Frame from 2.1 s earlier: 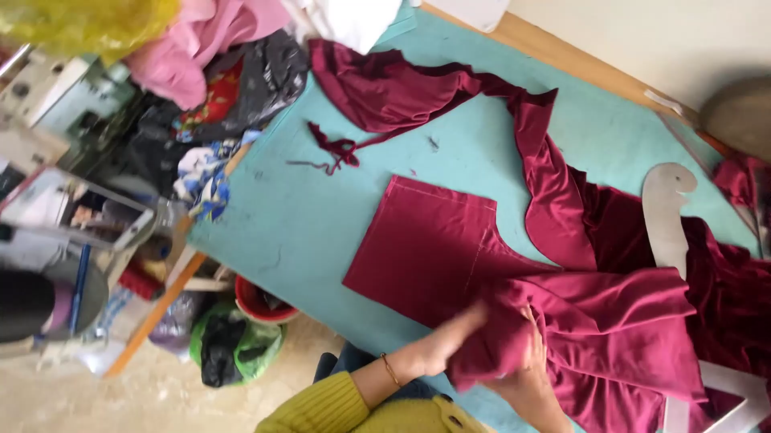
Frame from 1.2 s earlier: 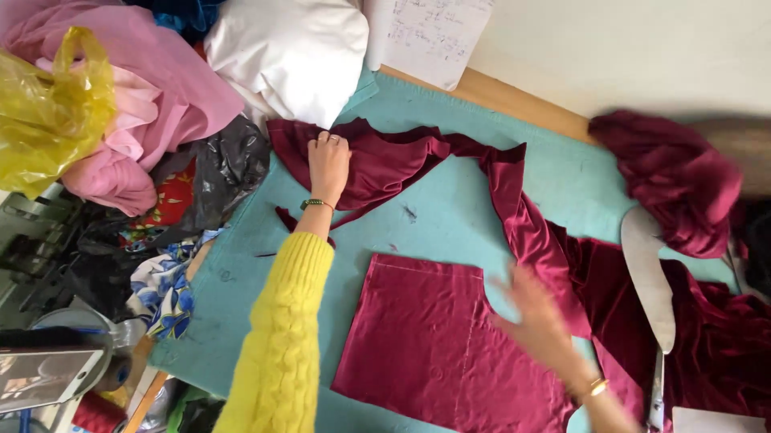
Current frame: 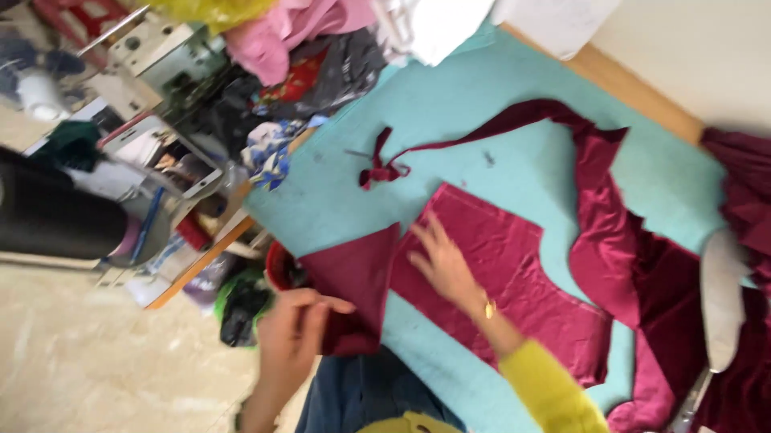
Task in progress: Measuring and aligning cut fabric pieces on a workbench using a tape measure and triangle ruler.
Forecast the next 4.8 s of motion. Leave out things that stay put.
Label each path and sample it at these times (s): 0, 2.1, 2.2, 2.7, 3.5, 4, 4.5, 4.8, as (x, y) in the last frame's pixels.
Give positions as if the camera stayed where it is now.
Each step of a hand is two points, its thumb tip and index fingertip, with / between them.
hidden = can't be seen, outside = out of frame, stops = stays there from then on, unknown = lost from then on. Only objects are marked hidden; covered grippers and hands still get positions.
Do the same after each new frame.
folded chalk-marked burgundy panel: (500, 277) hidden (668, 349) (675, 356) stops
burgundy bodice piece with round neckline: (349, 289) (386, 237) (388, 237) (355, 267) (434, 269) (423, 256) (419, 281) (412, 301)
left hand: (321, 306)/(323, 305) (331, 200)/(324, 201) (342, 207)/(349, 205) (261, 217)/(300, 217) (400, 98)/(399, 91) (339, 230)/(314, 197) (301, 259)/(300, 232) (298, 277)/(293, 253)

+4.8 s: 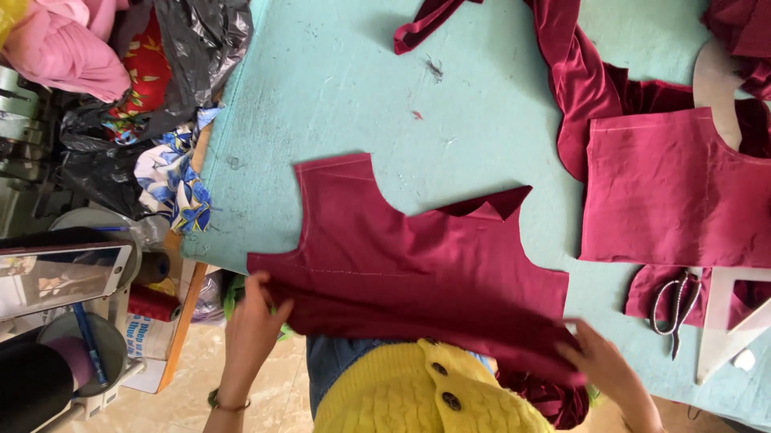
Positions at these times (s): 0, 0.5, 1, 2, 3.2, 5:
burgundy bodice piece with round neckline: (416, 271) (407, 268) (413, 255) (414, 252) (416, 257) (541, 321)
left hand: (289, 302)/(270, 279) (346, 173)/(333, 163) (333, 165)/(321, 157) (333, 176)/(308, 139) (350, 295)/(351, 283) (438, 276)/(427, 275)
right hand: (559, 345)/(556, 325) (484, 219)/(486, 213) (484, 151)/(486, 142) (531, 238)/(550, 212) (501, 317)/(492, 297) (746, 305)/(731, 355)

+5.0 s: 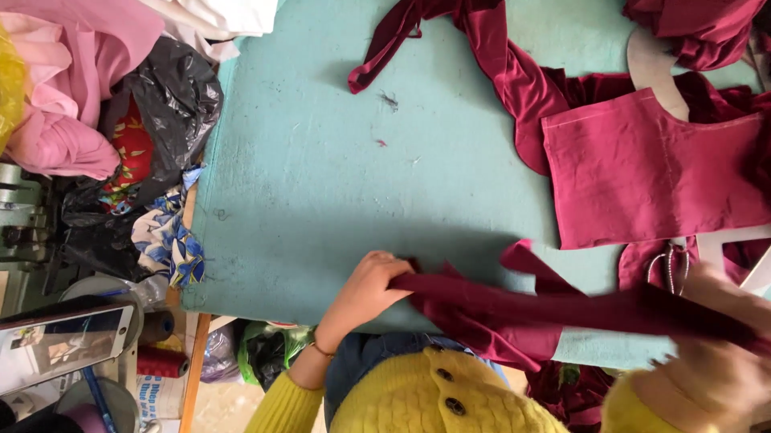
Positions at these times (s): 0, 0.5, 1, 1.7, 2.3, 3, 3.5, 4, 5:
burgundy bodice piece with round neckline: (530, 313) (439, 385) (392, 249) (402, 237) (402, 228) (398, 234) (397, 238) stops
left hand: (421, 286)/(411, 287) (220, 420)/(234, 396) (332, 190)/(333, 173) (386, 146)/(384, 143) (387, 155)/(384, 136) (402, 264)/(398, 261) (404, 275)/(393, 275) (434, 224)/(430, 191) (445, 215)/(435, 180)
right hand: (726, 264)/(722, 315) (699, 336)/(723, 337) (514, 227)/(517, 210) (509, 192)/(513, 192) (512, 200)/(526, 187) (526, 225)/(528, 228) (536, 230)/(533, 240) (474, 227)/(488, 199) (564, 209)/(571, 212)

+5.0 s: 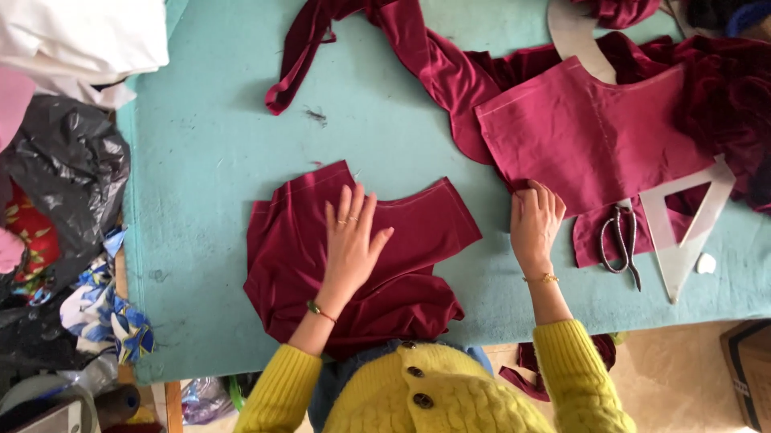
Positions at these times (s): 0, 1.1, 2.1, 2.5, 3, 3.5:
folded chalk-marked burgundy panel: (590, 138) (348, 313) (344, 270) (327, 263) stops
left hand: (393, 230)/(376, 195) (319, 226)/(344, 208) (248, 258)/(196, 238) (453, 257)/(452, 218) (473, 241)/(462, 202) (566, 317)/(581, 278)
right hand: (512, 195)/(519, 197) (441, 282)/(437, 263) (466, 216)/(471, 203) (500, 259)/(520, 236) (532, 276)/(547, 254) (729, 293)/outside

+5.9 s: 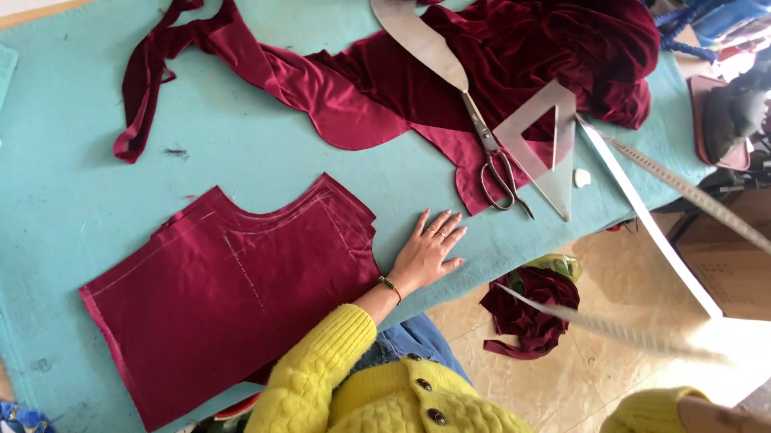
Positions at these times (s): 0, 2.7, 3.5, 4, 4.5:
white tape measure: (687, 192) (266, 216) (298, 278) (325, 212) (297, 222)
long straight metal ruler: (651, 223) (657, 193) (554, 194) (554, 194) hidden
left hand: (463, 261)/(465, 229) (217, 351)/(235, 332) (145, 298)/(135, 297) (119, 336)/(121, 331) (169, 272)/(190, 244)
right hand: outside (584, 130)/(599, 126) (479, 238)/(460, 240) unknown

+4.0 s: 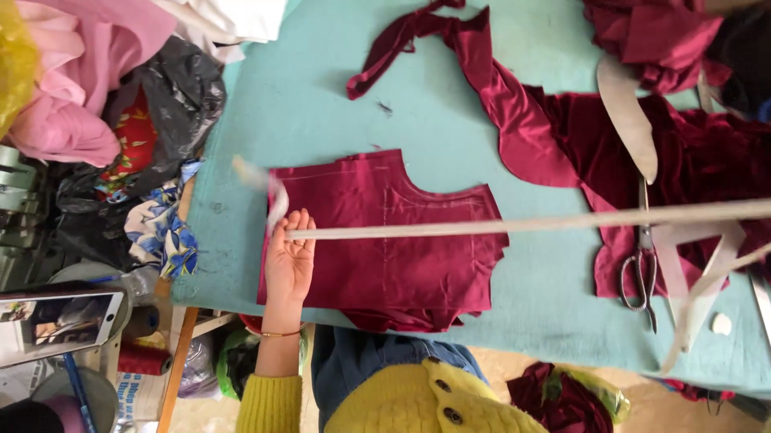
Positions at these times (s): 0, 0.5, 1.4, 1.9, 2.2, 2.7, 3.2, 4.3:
white tape measure: (530, 224) (539, 229) (553, 238) (558, 220) (555, 222) (555, 219) (562, 221) (562, 221)
left hand: (280, 226)/(287, 222) (339, 199)/(362, 187) (394, 200)/(402, 195) (390, 197)/(382, 175) (387, 188)/(374, 166) stops

